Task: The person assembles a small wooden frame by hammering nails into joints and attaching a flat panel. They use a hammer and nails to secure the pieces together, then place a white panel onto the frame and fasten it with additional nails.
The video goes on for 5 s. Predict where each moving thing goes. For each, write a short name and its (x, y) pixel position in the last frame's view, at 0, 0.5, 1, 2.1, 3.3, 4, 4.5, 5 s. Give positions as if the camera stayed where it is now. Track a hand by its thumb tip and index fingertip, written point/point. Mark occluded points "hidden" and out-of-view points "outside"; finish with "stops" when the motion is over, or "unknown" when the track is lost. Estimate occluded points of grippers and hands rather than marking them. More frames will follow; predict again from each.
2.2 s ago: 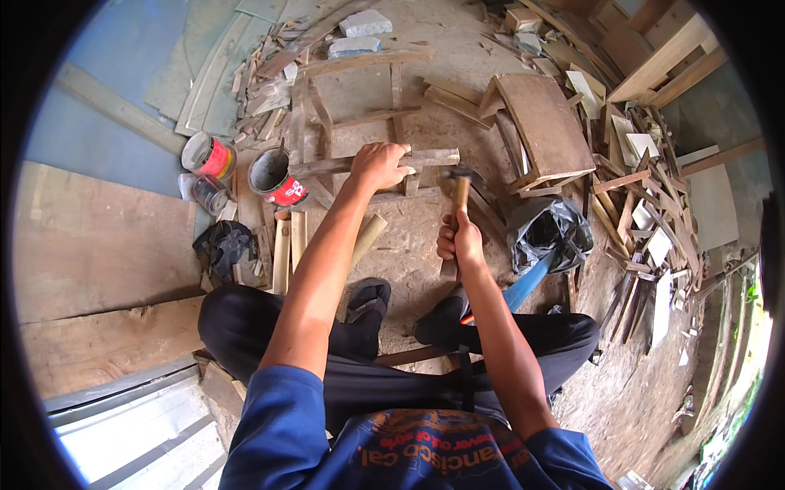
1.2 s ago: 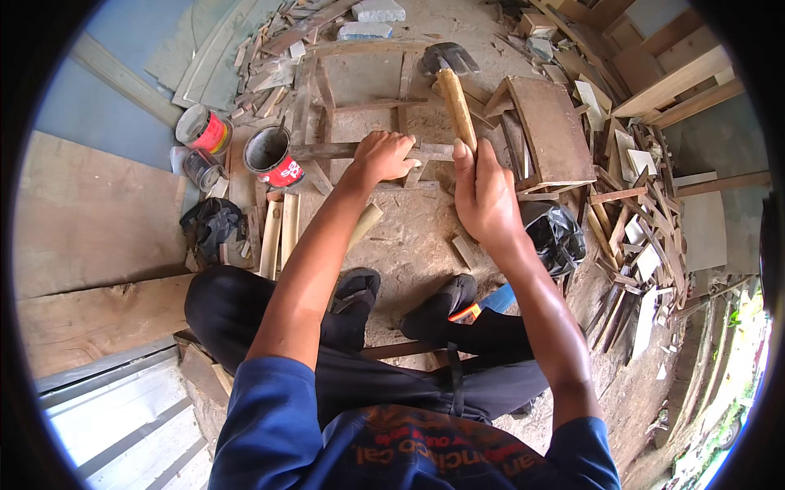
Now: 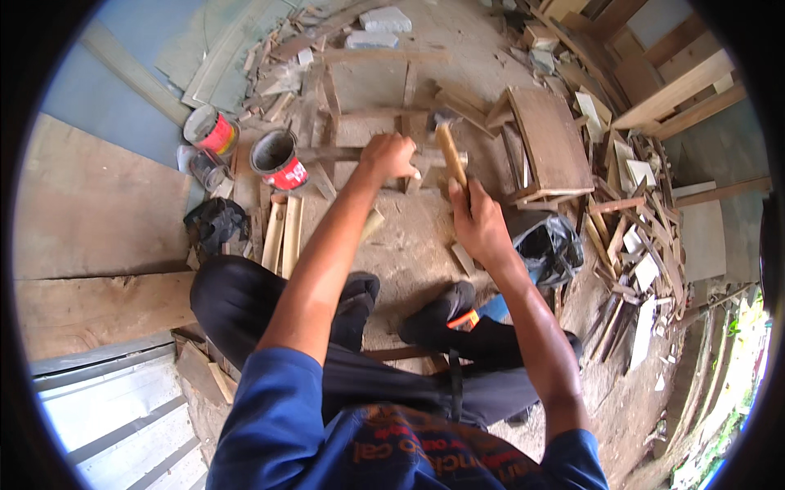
wooden stool frame: (372, 120) (368, 123) (368, 120) (371, 122) (369, 120) (364, 126) (385, 126) (370, 23)
claw hammer with wooden handle: (451, 157) (437, 182) (455, 121) (447, 195) (465, 282) stops
left hand: (416, 175)/(404, 157) (415, 176)/(400, 156) (415, 178)/(399, 162) (395, 162)/(396, 161) (414, 171)/(408, 149) (331, 196)/(324, 199) (289, 141)/(309, 157) outside
right hand: (457, 186)/(464, 196) (445, 206)/(457, 209) (461, 156)/(465, 169) (458, 226)/(469, 228) (459, 210)/(477, 183) (358, 151)/(374, 137) (412, 53)/(440, 77) (541, 41)/(521, 47)

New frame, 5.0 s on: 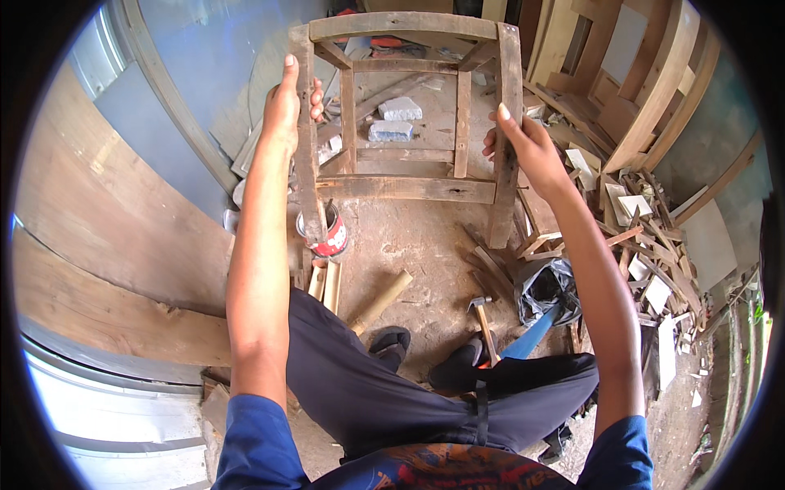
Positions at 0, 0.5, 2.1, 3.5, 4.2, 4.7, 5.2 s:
wooden stool frame: (405, 116) (416, 104) (422, 148) (426, 198) (417, 195) stops
left hand: (290, 56)/(318, 86) (275, 28)/(307, 59) (290, 133)/(325, 150) (404, 256)/(401, 263) (459, 236)/(459, 230) stops
right hand: (503, 113)/(496, 120) (499, 194)/(551, 133) (512, 201)/(523, 187) (469, 233)/(469, 213) (461, 238)/(458, 218) stops

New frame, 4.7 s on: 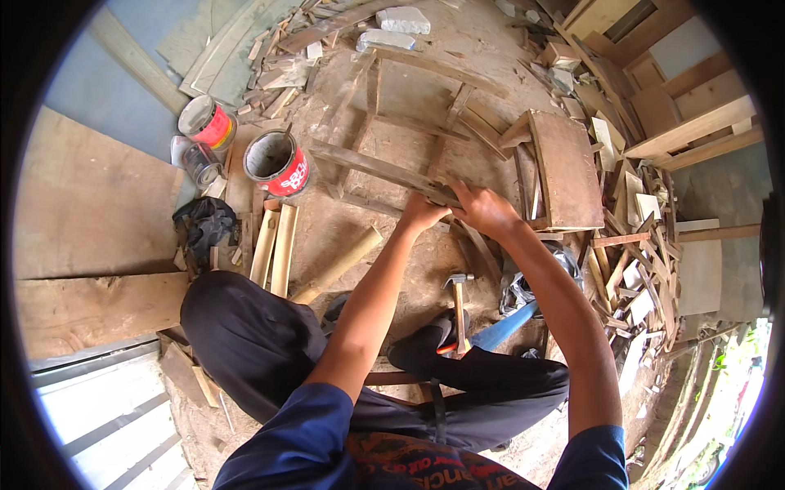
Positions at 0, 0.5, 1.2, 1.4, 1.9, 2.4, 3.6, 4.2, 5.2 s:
claw hammer with wooden handle: (459, 309) (459, 309) (459, 309) (459, 309) (461, 305) (483, 285) (499, 175) (481, 217) (472, 212)
left hand: (451, 206)/(448, 195) (449, 204)/(446, 194) (411, 178)/(419, 185) (419, 177)/(438, 183) (421, 180)/(444, 196) (419, 178)/(442, 197) (427, 178)/(445, 195) (432, 181)/(449, 196) (451, 208)/(442, 198)
right hand: (454, 211)/(454, 182) (453, 211)/(456, 182) (451, 214)/(454, 185) (449, 214)/(454, 185) (450, 312)/(466, 309) (485, 311)/(478, 315) (497, 224)/(508, 224) (489, 246)/(500, 247) (475, 247)/(486, 247)

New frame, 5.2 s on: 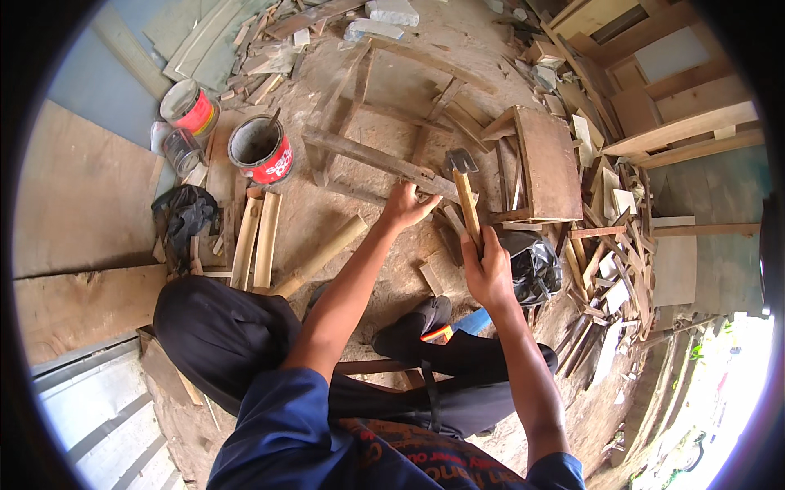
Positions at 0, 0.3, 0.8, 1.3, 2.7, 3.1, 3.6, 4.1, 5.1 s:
claw hammer with wooden handle: (467, 202) (443, 162) (441, 163) (438, 164) (466, 205) (460, 225) (475, 200) (456, 271) (463, 225)
left hand: (439, 198)/(429, 188) (443, 198)/(435, 189) (440, 194)/(442, 186) (436, 197)/(433, 184) (402, 180)/(399, 170) (396, 172)/(395, 172) (401, 173)/(401, 171) (401, 169)/(398, 176) (404, 173)/(406, 173)
right hand: (467, 235)/(477, 236) (455, 195)/(468, 188) (452, 193)/(466, 185) (451, 194)/(463, 183) (472, 233)/(484, 235) (465, 256)/(476, 245) (488, 224)/(480, 234) (461, 290)/(457, 296) (487, 264)/(479, 275)

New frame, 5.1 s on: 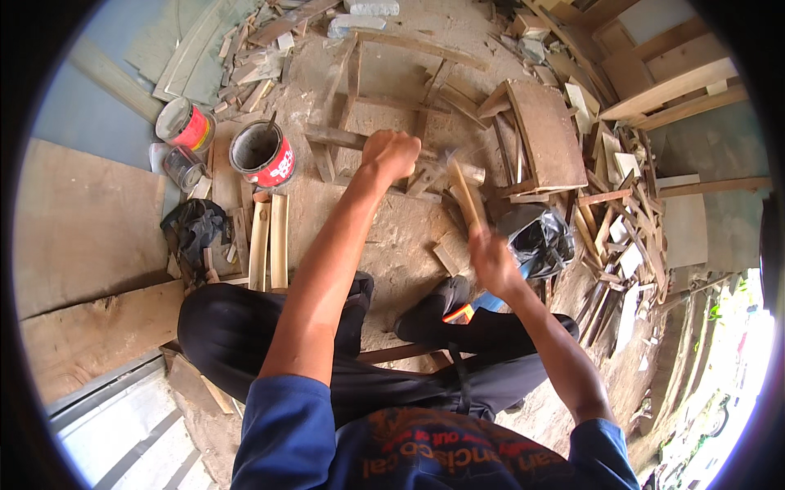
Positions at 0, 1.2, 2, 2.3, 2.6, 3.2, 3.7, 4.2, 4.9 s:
wooden stool frame: (389, 115) (388, 117) (435, 6) outside outside outside outside outside (498, 12)
claw hammer with wooden handle: (464, 200) (455, 293) stops
left hand: (399, 158)/(400, 158) (284, 153)/(287, 110) (234, 13)/(283, 40) outside/(280, 4) outside (195, 4)/(269, 10) (142, 26)/(266, 16) (149, 38)/(260, 32) (301, 35)/(346, 54)
right hand: (492, 235)/(485, 247) (376, 147)/(392, 121) (621, 43)/(566, 58) (685, 83)/(597, 49) (677, 185)/(614, 115) (640, 178)/(569, 140) (686, 128)/(646, 94) (675, 121)/(639, 102) (674, 160)/(665, 165)

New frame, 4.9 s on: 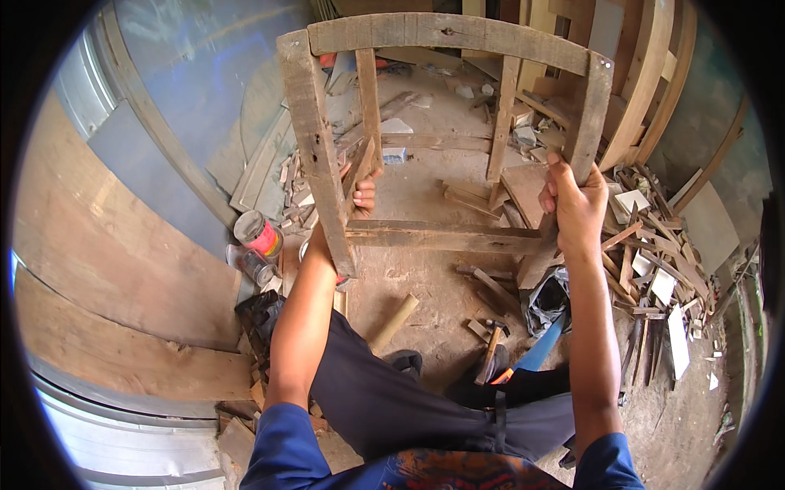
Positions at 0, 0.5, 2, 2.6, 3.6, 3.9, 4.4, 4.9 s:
wooden stool frame: (435, 135) (454, 157) (391, 131) (429, 171) (474, 169) (473, 153) (469, 160) (431, 192)
left hand: (351, 166)/(377, 176) (377, 173)/(385, 194) (311, 198)/(330, 195) (333, 178)/(350, 192) (391, 200)/(397, 199) (390, 199)/(383, 185) (336, 182)/(377, 186) (336, 221)/(365, 223)
right hand: (551, 156)/(551, 164) (570, 165)/(572, 175) (490, 124)/(476, 99) (607, 163)/(576, 168) (556, 237)/(559, 221) (556, 233)/(559, 209) (550, 235)/(551, 211) (495, 250)/(496, 233)

